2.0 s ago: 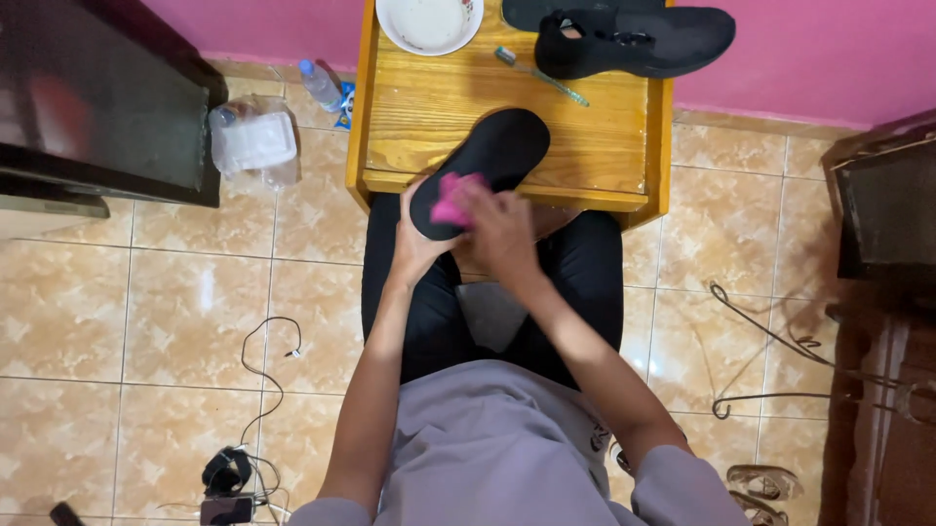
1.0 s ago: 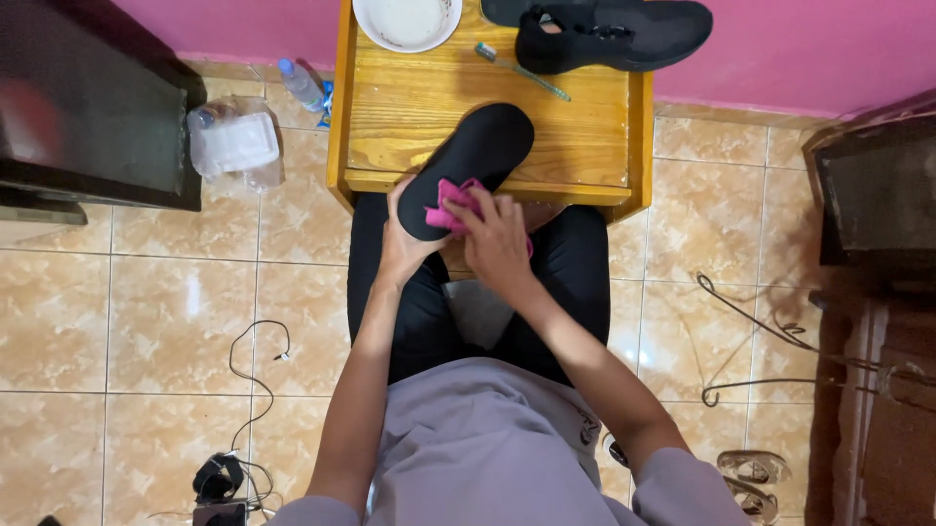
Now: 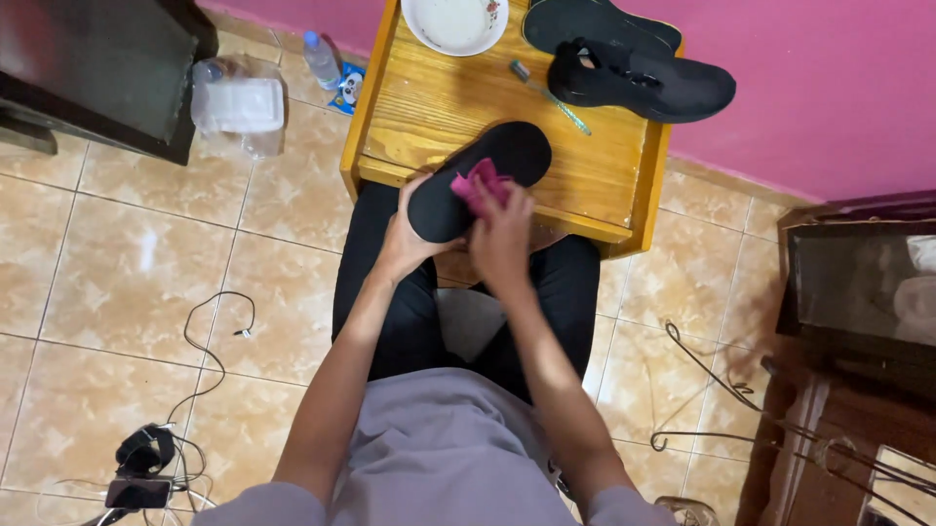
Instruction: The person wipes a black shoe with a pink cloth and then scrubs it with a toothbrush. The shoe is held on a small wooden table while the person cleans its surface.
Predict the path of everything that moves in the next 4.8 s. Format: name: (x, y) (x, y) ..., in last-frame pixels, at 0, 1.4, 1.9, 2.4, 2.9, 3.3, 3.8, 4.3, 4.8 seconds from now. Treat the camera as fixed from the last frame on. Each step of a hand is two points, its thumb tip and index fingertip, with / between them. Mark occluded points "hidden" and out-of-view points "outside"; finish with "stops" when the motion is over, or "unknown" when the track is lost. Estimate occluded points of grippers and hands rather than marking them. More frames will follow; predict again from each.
black shoe: (477, 175) (470, 185) (475, 189) (491, 200) (495, 187) (494, 195) (493, 199) (512, 183) (523, 194)
pink cloth: (481, 186) (513, 138) (511, 151) (555, 126) (476, 196) (492, 186) (543, 120) (545, 191) (520, 265)
left hand: (469, 242)/(430, 167) (465, 238)/(430, 168) (464, 249)/(443, 172) (454, 254)/(463, 193) (449, 249)/(458, 191) (470, 261)/(462, 192) (454, 256)/(466, 198) (475, 262)/(461, 198) (480, 258)/(500, 184)
right hand: (482, 220)/(472, 179) (521, 144)/(504, 129) (500, 171)/(487, 130) (559, 146)/(555, 123) (480, 213)/(454, 193) (490, 197)/(472, 189) (557, 141)/(542, 121) (535, 194)/(547, 170) (530, 255)/(512, 236)

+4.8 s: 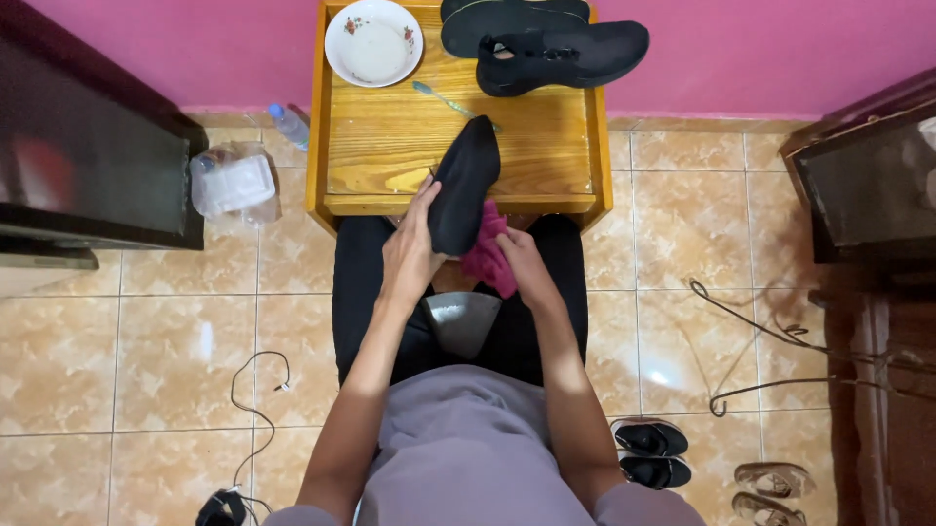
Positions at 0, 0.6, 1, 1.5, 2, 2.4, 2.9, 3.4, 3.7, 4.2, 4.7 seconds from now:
black shoe: (464, 186) (474, 167) (468, 170) (441, 173) (442, 173) (450, 176) (450, 175) (455, 178) (453, 179) (407, 175) (439, 186)
pink cloth: (488, 253) (474, 215) (470, 232) (501, 236) (477, 253) (468, 264) (468, 263) (463, 267) (468, 269) (505, 242) (404, 223)
left hand: (445, 255)/(437, 182) (467, 232)/(452, 174) (461, 239)/(439, 178) (426, 276)/(467, 222) (443, 284)/(461, 230) (423, 231)/(434, 207) (416, 212)/(425, 205) (424, 199)/(419, 193) (456, 241)/(440, 228) (367, 206)/(368, 207) (382, 230)/(389, 229)
right hand: (494, 241)/(475, 228) (482, 234)/(450, 219) (477, 255)/(451, 247) (513, 232)/(524, 213) (472, 231)/(478, 215) (452, 237)/(466, 218) (446, 238)/(463, 218) (449, 236)/(464, 217) (470, 224)/(467, 217) (510, 217)/(513, 214) (398, 247)/(378, 224)

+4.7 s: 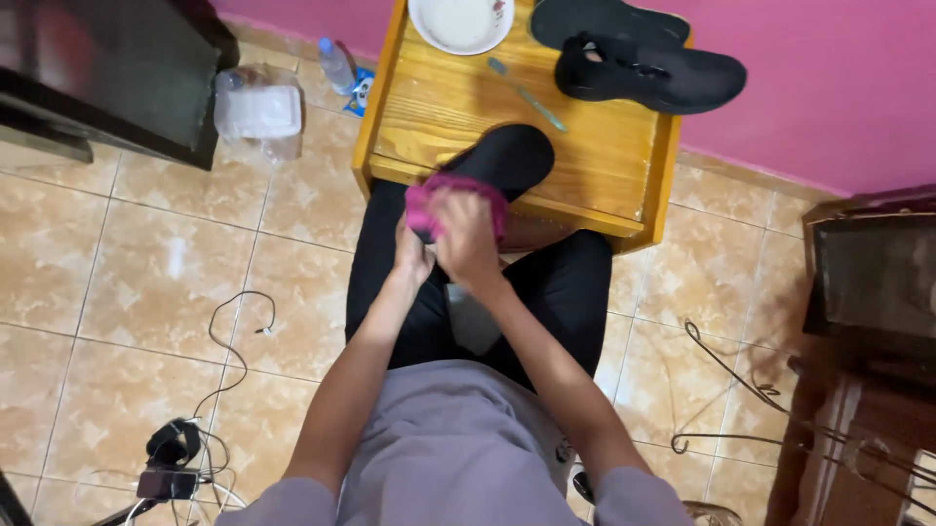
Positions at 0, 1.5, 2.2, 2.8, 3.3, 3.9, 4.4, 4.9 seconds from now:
black shoe: (488, 172) (469, 194) (477, 186) (476, 184) (483, 175) (502, 166) (510, 166) (499, 169)
pink cloth: (453, 205) (520, 124) (568, 117) (546, 128) (546, 176) (523, 259) (512, 206) (500, 228)
left hand: (418, 203)/(426, 203) (416, 190)/(421, 197) (407, 189)/(412, 197) (404, 189)/(413, 197) (419, 198)/(428, 209) (442, 177)/(448, 192) (456, 175)/(457, 187) (437, 164)/(440, 181)
right hand: (441, 228)/(427, 200) (521, 135)/(518, 114) (571, 126)/(565, 116) (550, 119)/(542, 111) (549, 179)/(563, 156) (542, 250)/(532, 243) (509, 233)/(482, 206) (486, 259)/(466, 262)

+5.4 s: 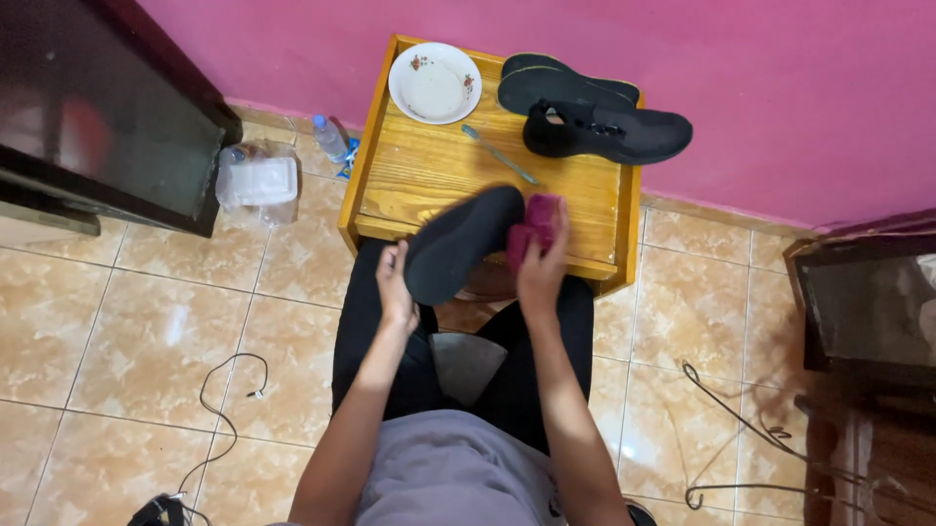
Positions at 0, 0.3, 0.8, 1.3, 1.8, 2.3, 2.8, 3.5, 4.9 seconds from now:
black shoe: (462, 243) (473, 233) (466, 241) (463, 242) (465, 243) (473, 237) (462, 243) (473, 243) (432, 227)
pink cloth: (534, 231) (447, 266) (546, 243) (496, 255) (456, 305) (436, 318) (472, 266) (453, 223) (600, 216)
left hand: (399, 244)/(405, 257) (412, 256)/(414, 266) (413, 264)/(417, 261) (412, 258)/(419, 260) (405, 244)/(420, 255) (425, 241)/(433, 257) (417, 249)/(422, 261) (415, 253)/(415, 266) (390, 222)/(384, 233)
right hand: (539, 237)/(561, 199) (425, 290)/(408, 269) (542, 252)/(529, 227) (507, 266)/(485, 246) (453, 292)/(495, 277) (460, 308)/(458, 304) (494, 242)/(500, 218) (434, 247)/(431, 244) (629, 203)/(641, 186)

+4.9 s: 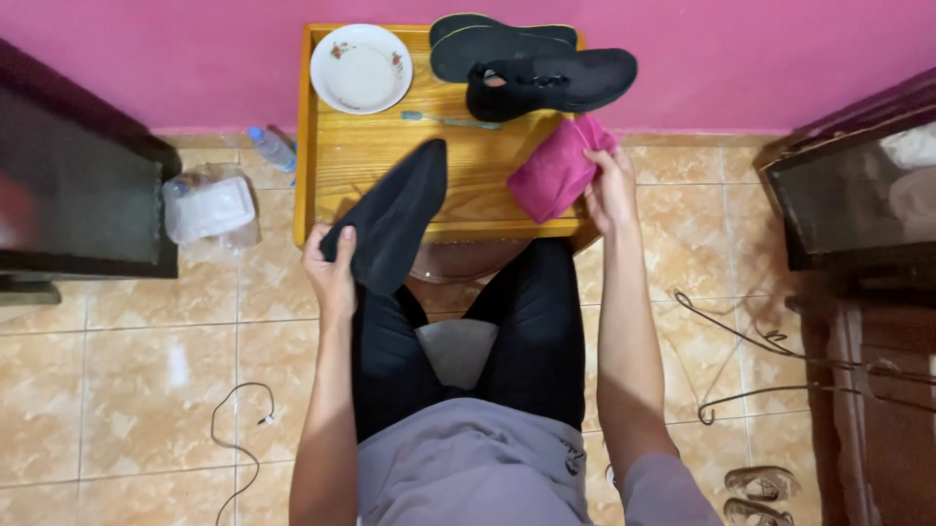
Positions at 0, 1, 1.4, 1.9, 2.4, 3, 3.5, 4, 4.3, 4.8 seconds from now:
black shoe: (389, 219) (381, 202) (383, 222) (419, 186) (428, 179) (421, 182) (412, 181) (408, 182) stops
pink cloth: (559, 169) (551, 146) stops
green toothbrush: (450, 120) (450, 120) (447, 126) (485, 131) (468, 148) (471, 130) (394, 82) (392, 86) (385, 75) (391, 73)
left hand: (344, 225)/(340, 237) (324, 231)/(343, 231) (342, 237)/(344, 244) (399, 214)/(383, 221) (430, 207)/(400, 210) (410, 201)/(407, 191) (401, 204)/(401, 187) (400, 199)/(399, 182) (410, 223)/(375, 198) (379, 205)/(348, 190)
right hand: (585, 150)/(594, 130) (487, 169)/(494, 152) (459, 134)/(455, 126) (494, 155)/(493, 143) (483, 171)/(482, 163) (483, 157)/(481, 150) (414, 94)/(413, 87) (406, 88)/(410, 93) (409, 87)/(405, 101) (420, 87)/(408, 86)

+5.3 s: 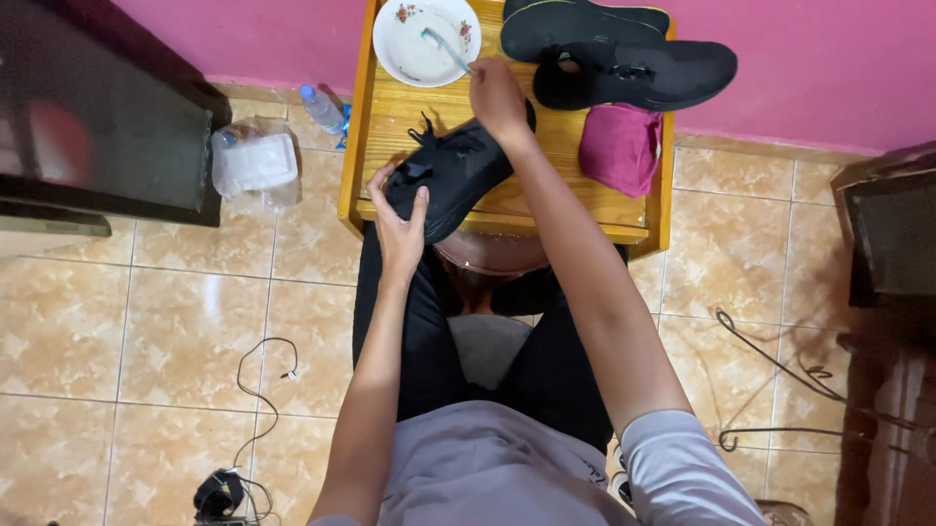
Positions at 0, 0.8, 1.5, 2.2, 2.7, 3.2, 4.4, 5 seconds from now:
black shoe: (456, 172) (466, 186) (445, 176) (460, 192) (476, 192) (483, 183) stops
green toothbrush: (450, 51) (451, 59) (511, 153) (475, 223) (548, 200) (484, 237) (484, 233) (471, 230)
left hand: (421, 188)/(392, 167) (466, 242)/(410, 188) (430, 216)/(370, 183) (445, 237)/(383, 193) (447, 236)/(408, 193) (455, 212)/(437, 200) (437, 176)/(463, 152) (435, 156)/(450, 142)
right hand: (474, 65)/(466, 65) (482, 78)/(465, 82) (527, 199)/(527, 194) (500, 262)/(492, 239) (564, 235)/(559, 221) (497, 268)/(491, 249) (497, 273)/(496, 256) (486, 274)/(481, 255)

